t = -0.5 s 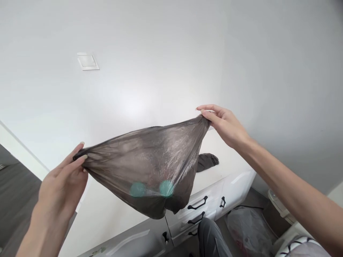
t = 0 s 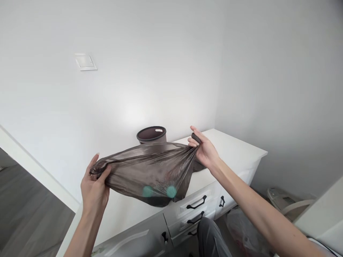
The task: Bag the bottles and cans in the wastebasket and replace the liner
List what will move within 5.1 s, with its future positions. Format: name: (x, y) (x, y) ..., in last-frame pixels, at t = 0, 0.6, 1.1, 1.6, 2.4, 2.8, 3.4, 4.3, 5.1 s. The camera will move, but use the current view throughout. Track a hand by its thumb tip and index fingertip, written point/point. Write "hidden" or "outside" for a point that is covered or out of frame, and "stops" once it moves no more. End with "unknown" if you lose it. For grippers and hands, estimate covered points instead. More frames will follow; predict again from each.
dark trash bag with bottles and cans: (153, 175) (151, 190) (153, 200) (165, 185) (166, 185) (167, 189) (164, 188) (161, 202) (164, 198)
right hand: (195, 130)/(193, 127) (141, 158)/(139, 159) (142, 159)/(144, 155) (197, 151)/(202, 149) unknown

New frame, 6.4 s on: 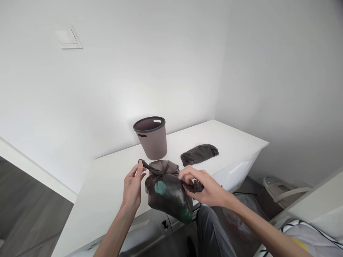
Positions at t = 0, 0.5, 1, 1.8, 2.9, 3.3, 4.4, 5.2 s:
dark trash bag with bottles and cans: (168, 193) (166, 201) (191, 132) (189, 136) stops
left hand: (144, 162)/(147, 168) (161, 161)/(164, 170) (128, 180)/(131, 185) (133, 184)/(135, 189) (134, 184)/(135, 188) (134, 184)/(135, 188) (135, 184)/(136, 188) (155, 132)/(153, 131)
right hand: (185, 188)/(180, 181) (167, 182)/(167, 183) (195, 129)/(198, 131) (182, 146)/(187, 138) (177, 168)/(177, 171) stops

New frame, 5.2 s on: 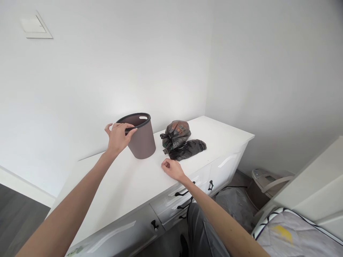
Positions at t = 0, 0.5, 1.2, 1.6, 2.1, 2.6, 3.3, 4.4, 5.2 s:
mauve plastic wastebasket: (139, 136) (130, 156) (118, 162) stops
empty dark bin liner: (188, 150) (188, 150) (191, 151) (184, 155) (157, 205) (155, 211) (179, 226) (186, 250) (182, 236)
left hand: (136, 129)/(135, 129) (123, 154)/(123, 151) (135, 200)/(137, 195) (127, 193)/(128, 196) (145, 208)/(152, 204) (144, 212)/(146, 219) (155, 241)/(157, 216) (175, 231)/(162, 253) (116, 234)/(113, 247)
right hand: (164, 166)/(163, 168) (164, 167)/(163, 169) (173, 163)/(171, 159) (178, 167)/(175, 164) (166, 191)/(169, 200) (172, 208)/(173, 202) (187, 206)/(190, 214) (188, 212)/(200, 239) (201, 193)/(205, 184)

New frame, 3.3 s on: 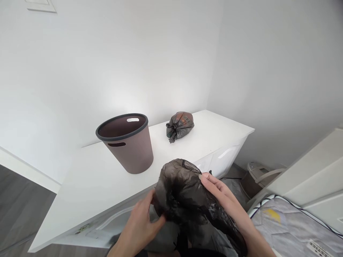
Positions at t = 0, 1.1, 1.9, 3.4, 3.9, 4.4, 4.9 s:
empty dark bin liner: (188, 200) (200, 213) (197, 202) (89, 38) (94, 83) (99, 122) (91, 118)
left hand: (166, 212)/(165, 193) (192, 196)/(180, 214) (136, 200)/(135, 209) unknown
right hand: (201, 178)/(200, 187) (206, 178)/(214, 203) (219, 161)/(219, 157) (139, 141)/(104, 114) (148, 92)/(147, 81) (120, 125)/(111, 121) (118, 140)/(107, 127)

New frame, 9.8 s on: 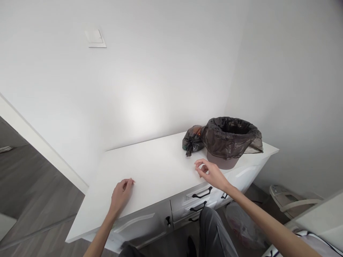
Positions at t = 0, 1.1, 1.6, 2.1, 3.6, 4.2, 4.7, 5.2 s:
dark trash bag with bottles and cans: (193, 139) (193, 139) (193, 139) (193, 139) (163, 158) (155, 166) (154, 171) (155, 176)
left hand: (130, 180)/(133, 184) (131, 182)/(132, 189) (131, 181)/(132, 187) (132, 180)/(133, 185) (152, 177)/(154, 171) (137, 175)/(136, 176) (134, 175)/(138, 171) (130, 187)/(128, 184)
right hand: (198, 168)/(196, 164) (192, 166)/(192, 166) (190, 165)/(191, 166) (192, 164)/(191, 166) (164, 169)/(164, 165) (173, 174)/(174, 170) (169, 193)/(168, 191) (183, 210)/(178, 207)

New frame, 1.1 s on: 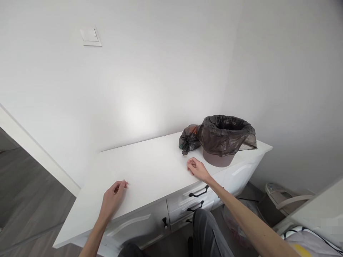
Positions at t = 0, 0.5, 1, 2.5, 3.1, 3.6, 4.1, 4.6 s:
dark trash bag with bottles and cans: (190, 138) (190, 138) (190, 138) (160, 157) (151, 165) (150, 170) (151, 175) (153, 176)
left hand: (126, 181)/(127, 189) (125, 180)/(127, 187) (128, 179)/(128, 185) (147, 175)/(150, 169) (132, 174)/(131, 175) (129, 174)/(133, 170) (125, 185)/(122, 182) (148, 183)/(147, 172)
right hand: (188, 165)/(188, 165) (186, 163)/(187, 165) (188, 163)/(188, 164) (160, 168)/(160, 164) (169, 172)/(170, 168) (165, 191)/(163, 190) (179, 209)/(173, 206) (180, 222)/(174, 213)

